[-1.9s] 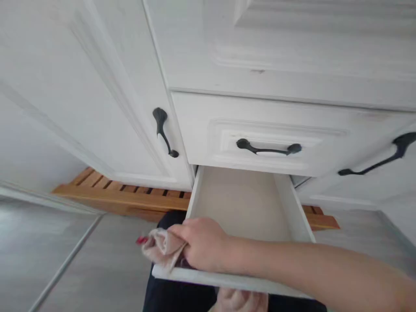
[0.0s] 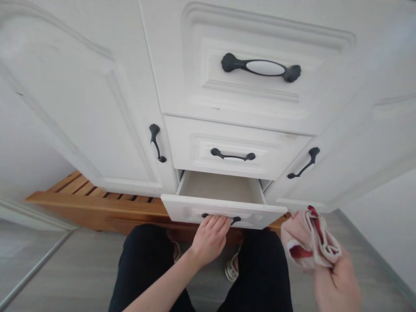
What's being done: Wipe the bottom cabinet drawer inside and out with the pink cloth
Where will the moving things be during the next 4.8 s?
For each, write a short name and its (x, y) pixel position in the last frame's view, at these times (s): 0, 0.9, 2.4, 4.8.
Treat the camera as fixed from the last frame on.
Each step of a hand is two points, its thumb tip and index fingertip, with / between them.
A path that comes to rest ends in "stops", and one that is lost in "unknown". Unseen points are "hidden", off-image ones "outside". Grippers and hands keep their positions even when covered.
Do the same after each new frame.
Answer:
pink cloth with red trim: (310, 240) (186, 176) (244, 197) (184, 186)
white drawer with black handle: (222, 208) (219, 189) stops
right hand: (312, 249)/(317, 233) (190, 182)/(182, 176) (249, 201)/(241, 197) (173, 199)/(168, 198)

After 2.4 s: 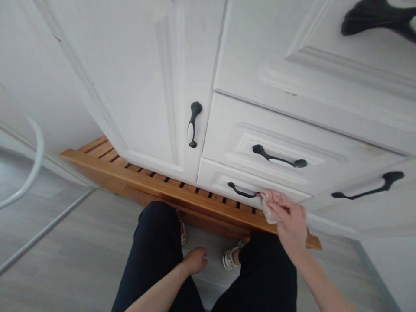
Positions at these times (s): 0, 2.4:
pink cloth with red trim: (272, 205) (205, 176)
right hand: (277, 210)/(267, 203) (193, 188)/(187, 185)

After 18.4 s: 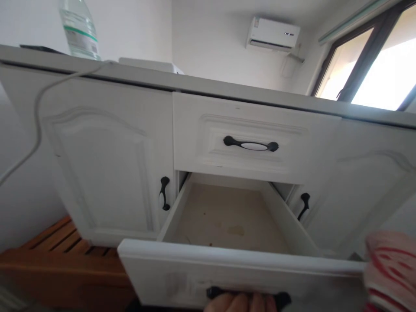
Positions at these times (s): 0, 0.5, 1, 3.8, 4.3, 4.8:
pink cloth with red trim: hidden (354, 241) (215, 206) (203, 211) (276, 207) (274, 231)
white drawer with black handle: hidden (235, 228) (250, 211) (233, 199) stops

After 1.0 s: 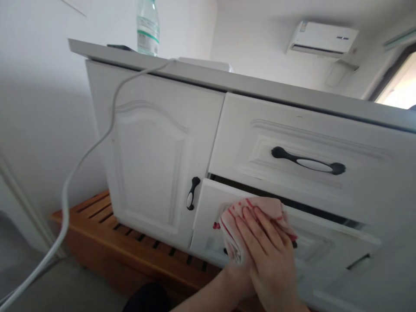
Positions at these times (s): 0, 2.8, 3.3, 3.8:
pink cloth with red trim: (250, 224) (226, 222) (319, 241) (308, 269)
white drawer with black handle: (286, 238) (265, 218) stops
right hand: (240, 239)/(229, 213) (221, 240)/(210, 235) (315, 252)/(299, 251) (301, 273)/(290, 267)

